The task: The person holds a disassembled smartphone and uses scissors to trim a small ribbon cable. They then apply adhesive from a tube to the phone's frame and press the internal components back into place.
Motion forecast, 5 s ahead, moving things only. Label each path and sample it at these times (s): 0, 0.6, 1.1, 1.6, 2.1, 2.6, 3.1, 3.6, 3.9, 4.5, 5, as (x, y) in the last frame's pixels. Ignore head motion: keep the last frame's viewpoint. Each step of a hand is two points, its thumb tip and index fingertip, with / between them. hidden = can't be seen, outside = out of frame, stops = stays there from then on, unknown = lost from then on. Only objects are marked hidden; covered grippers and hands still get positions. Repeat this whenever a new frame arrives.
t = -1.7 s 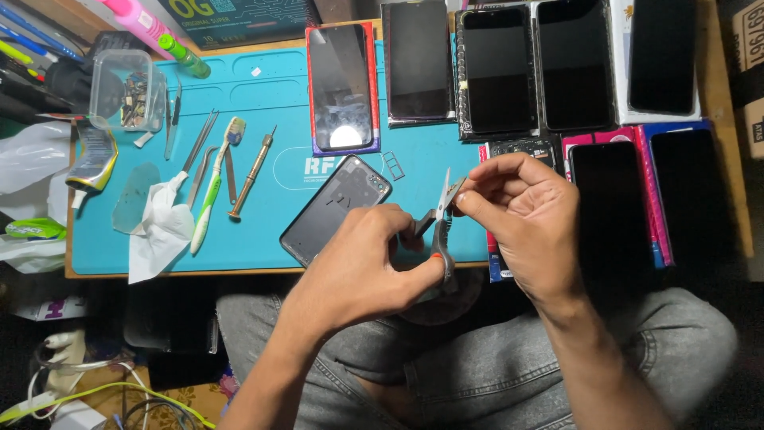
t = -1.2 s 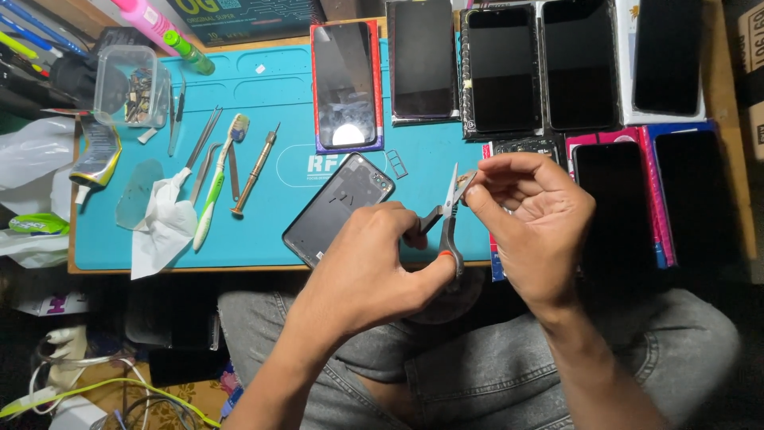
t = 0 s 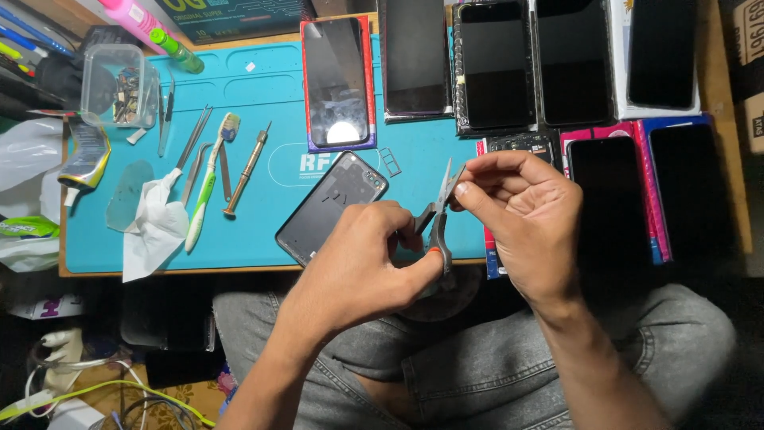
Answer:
scissors with black and orange handles: (438, 216) (436, 219) (438, 217) (437, 218) (437, 220) (437, 221) (436, 219) (385, 211) (413, 232) (429, 218) (428, 220)
thin black ribbon cable: (455, 186) (453, 188) (453, 188) (453, 187) (453, 190) (453, 193) (453, 188) (444, 162) (439, 147) (420, 165) (422, 171)
left hand: (444, 250)/(416, 258) (443, 251)/(417, 261) (445, 249)/(417, 261) (445, 250)/(416, 259) (442, 254)/(415, 265) (440, 256)/(413, 272) (441, 254)/(416, 266) (417, 253)/(426, 255) (427, 271)/(408, 278) (428, 253)/(403, 261) (428, 251)/(401, 256)
right hand: (458, 186)/(472, 166) (451, 188)/(463, 172) (450, 187)/(462, 171) (449, 190)/(459, 173) (447, 193)/(459, 177) (446, 192)/(458, 176) (452, 188)/(463, 164) (483, 175)/(473, 166) (458, 183)/(456, 161) (444, 189)/(447, 176) (444, 195)/(449, 186)

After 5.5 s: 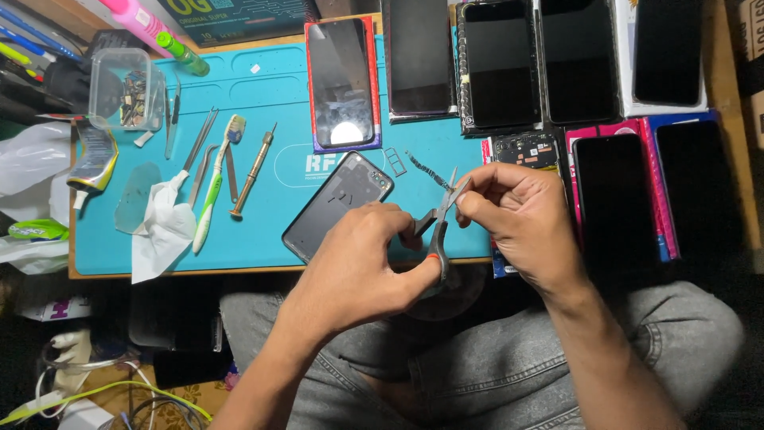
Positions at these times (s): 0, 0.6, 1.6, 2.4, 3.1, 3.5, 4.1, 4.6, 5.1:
scissors with black and orange handles: (439, 221) (438, 222) (440, 224) (439, 220) (432, 230) (355, 223) (131, 185) (140, 188) (140, 188)
thin black ribbon cable: (431, 173) (430, 175) (430, 176) (432, 175) (443, 164) (430, 170) (415, 173) (417, 169) (435, 161)
left hand: (445, 251)/(414, 257) (445, 253)/(415, 259) (450, 257)/(416, 267) (449, 252)/(416, 260) (440, 261)/(404, 270) (342, 252)/(333, 255) (130, 211)/(106, 234) (320, 202)/(328, 208) (433, 189)/(440, 183)
right hand: (453, 201)/(452, 196) (455, 204)/(455, 200) (455, 206)/(456, 201) (452, 200)/(458, 199) (459, 184)/(459, 182) (449, 192)/(449, 189) (434, 192)/(436, 190) (436, 195)/(434, 193) (448, 192)/(453, 181)

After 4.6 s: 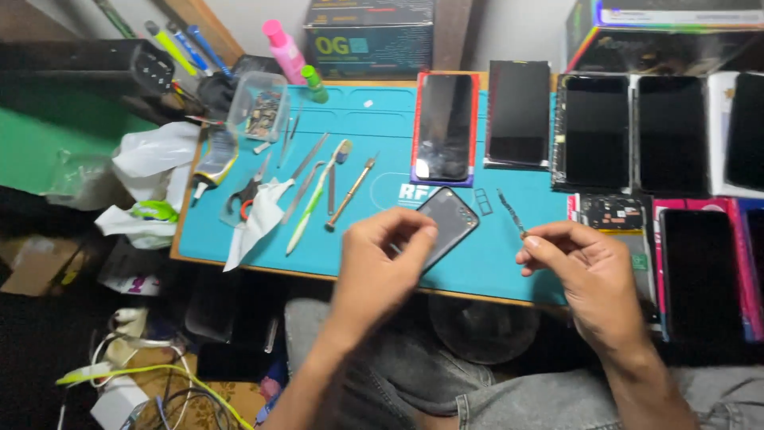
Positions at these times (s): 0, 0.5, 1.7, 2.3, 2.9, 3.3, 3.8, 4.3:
thin black ribbon cable: (512, 214) (516, 211) (515, 212) (559, 182) (542, 185) (538, 186) (531, 184) (487, 245)
left hand: (431, 229)/(437, 235) (538, 234)/(545, 230) (541, 231)/(549, 231) (515, 252)/(516, 254) (508, 259)/(509, 257) (506, 258)/(509, 254) (504, 255)/(510, 250) (511, 252)/(531, 234)
right hand: (529, 240)/(526, 238) (546, 239)/(550, 229) (556, 232)/(554, 231) (600, 217)/(597, 208) (596, 216)/(591, 207) (592, 216)/(589, 208) (585, 218)/(580, 210) (532, 249)/(524, 242)

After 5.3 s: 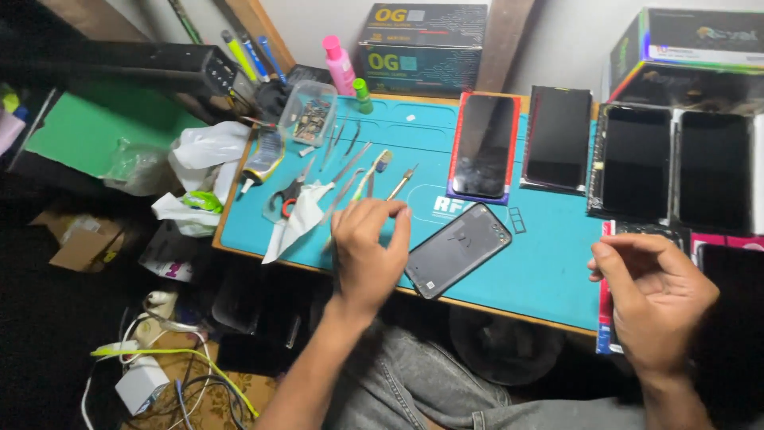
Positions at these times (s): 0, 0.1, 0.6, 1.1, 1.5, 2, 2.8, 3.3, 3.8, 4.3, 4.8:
yellow and silver adhesive tube: (263, 155) (263, 155) (263, 155) (263, 155) (240, 161) (588, 275) (609, 207) (588, 232) (614, 226) (611, 236) (607, 245)
small white tube cap: (246, 185) (246, 185) (246, 185) (232, 194) (219, 201) (531, 301) (543, 216) (520, 227) (456, 208) (406, 194) (406, 194)
left hand: (404, 212)/(407, 215) (443, 246)/(446, 245) (493, 270)/(497, 267) (272, 188)/(266, 175) (223, 199)/(224, 201) (532, 304)/(508, 317) (556, 218)/(559, 218) (537, 218)/(524, 264) (474, 201)/(466, 188) (550, 217)/(546, 211) (527, 217)/(533, 227)
right hand: (598, 243)/(604, 241) (629, 240)/(630, 234) (698, 248)/(696, 235) (587, 265)/(591, 271) (544, 263)/(544, 264) (564, 272)/(570, 247) (598, 209)/(620, 174) (576, 233)/(601, 201) (600, 228)/(630, 204) (596, 239)/(627, 208) (585, 245)/(622, 234)

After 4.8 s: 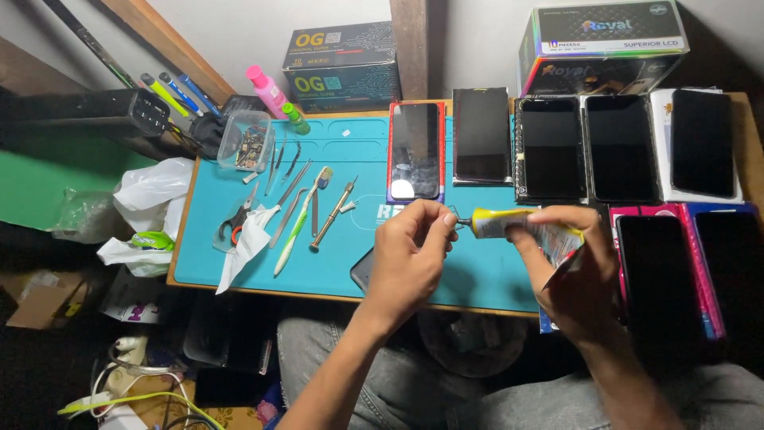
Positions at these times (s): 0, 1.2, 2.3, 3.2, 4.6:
yellow and silver adhesive tube: (529, 231) (518, 210) (437, 237) (418, 230) (457, 222)
disassembled phone with exposed battery: (554, 247) (554, 247) (573, 262) (500, 227) (507, 219)
left hand: (448, 215)/(455, 224) (502, 274)/(516, 240) (424, 243)/(431, 214) (428, 238)/(431, 219) (462, 225)/(471, 214)
right hand: (508, 234)/(535, 219) (527, 234)/(536, 191) (541, 273)/(608, 234) (497, 227)/(494, 180) (500, 223)/(510, 175)

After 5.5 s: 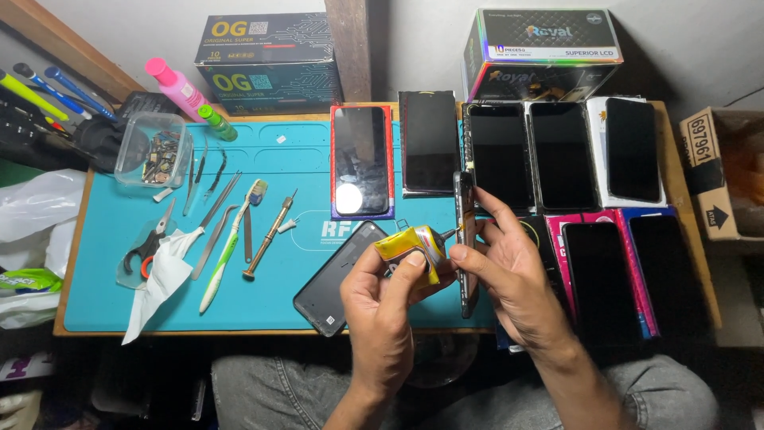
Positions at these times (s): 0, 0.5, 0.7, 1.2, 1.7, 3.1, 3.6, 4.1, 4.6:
yellow and silver adhesive tube: (414, 252) (414, 253) (414, 253) (414, 253) (414, 254) (123, 236) (255, 273) (334, 273) (369, 263)
disassembled phone with exposed battery: (466, 244) (466, 244) (466, 245) (465, 245) (465, 245) (542, 252) (516, 288) (487, 306) (487, 306)
left hand: (417, 253)/(426, 237) (417, 256)/(426, 239) (416, 255)/(426, 241) (416, 255)/(426, 244) (417, 256)/(427, 242) (105, 270)/(124, 235) (272, 313)/(240, 275) (239, 323)/(230, 285) (276, 225)/(267, 218)
right hand: (457, 249)/(469, 187) (456, 249)/(470, 186) (456, 250)/(469, 188) (455, 250)/(468, 188) (455, 251)/(468, 188) (510, 271)/(557, 224) (485, 286)/(542, 234) (328, 264)/(327, 249) (355, 253)/(359, 237)

